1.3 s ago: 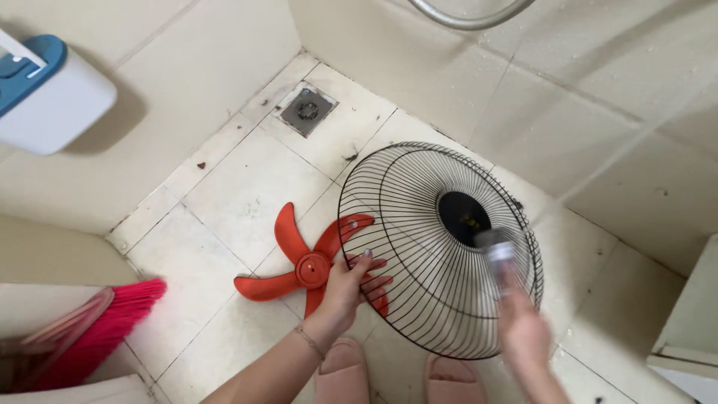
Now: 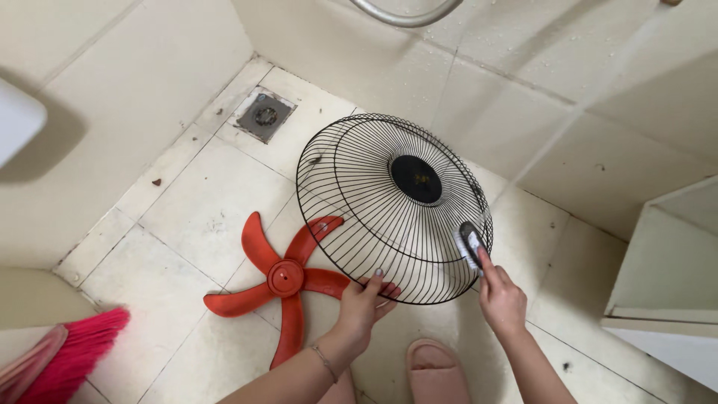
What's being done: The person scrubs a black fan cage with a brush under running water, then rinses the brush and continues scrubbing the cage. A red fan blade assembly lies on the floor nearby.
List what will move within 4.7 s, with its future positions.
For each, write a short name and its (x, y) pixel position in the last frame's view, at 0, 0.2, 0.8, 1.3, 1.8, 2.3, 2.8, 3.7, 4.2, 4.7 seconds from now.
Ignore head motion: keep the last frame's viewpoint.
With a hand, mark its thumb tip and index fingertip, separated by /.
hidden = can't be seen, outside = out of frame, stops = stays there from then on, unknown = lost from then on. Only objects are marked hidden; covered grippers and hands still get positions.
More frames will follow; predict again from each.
black wire fan cage: (395, 208) (398, 217) (446, 267) (455, 289) (486, 252) (544, 230) (514, 226) (450, 226) (451, 272) (434, 241)
dark scrub brush with white bristles: (473, 247) (517, 253) (519, 215) (494, 194) (568, 164) (655, 98) (581, 157) (630, 287) (613, 293) (597, 293)
left hand: (377, 272)/(382, 283) (371, 270)/(371, 280) (374, 265)/(370, 270) (379, 226)/(367, 221) (487, 185)/(468, 144) (580, 133)/(570, 115) (514, 125)/(487, 129) (515, 356)/(511, 346) (433, 325)/(431, 280) (302, 231)/(309, 213)
right hand: (485, 275)/(483, 249) (514, 274)/(520, 254) (520, 243)/(518, 217) (505, 216)/(502, 209) (567, 193)/(577, 179) (636, 139)/(646, 130) (580, 192)/(589, 161) (575, 291)/(567, 280) (567, 312)/(563, 294) (559, 310)/(558, 284)

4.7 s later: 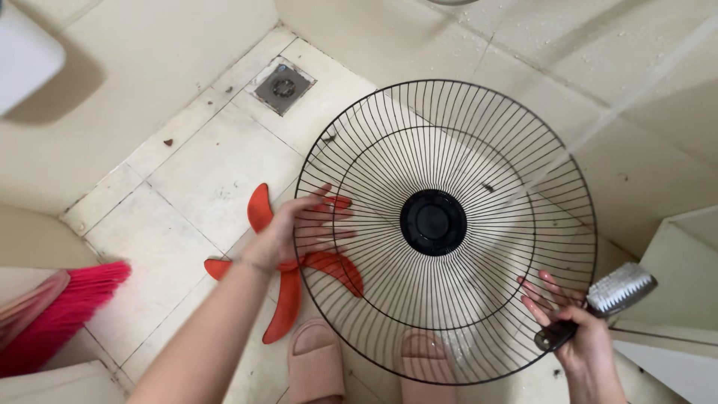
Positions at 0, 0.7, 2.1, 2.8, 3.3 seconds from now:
black wire fan cage: (444, 230) (492, 245) (473, 236) (479, 228) (468, 223)
dark scrub brush with white bristles: (602, 302) (581, 236) (474, 218) (491, 207) (464, 202)
left hand: (313, 203)/(321, 187) (370, 242)/(381, 210) (378, 253)/(378, 211) (377, 244)/(376, 202) (399, 246)/(388, 199)
right hand: (560, 314)/(563, 288) (567, 258)/(597, 233) (488, 240)/(488, 212) (488, 227)/(495, 202) (459, 232)/(470, 204)

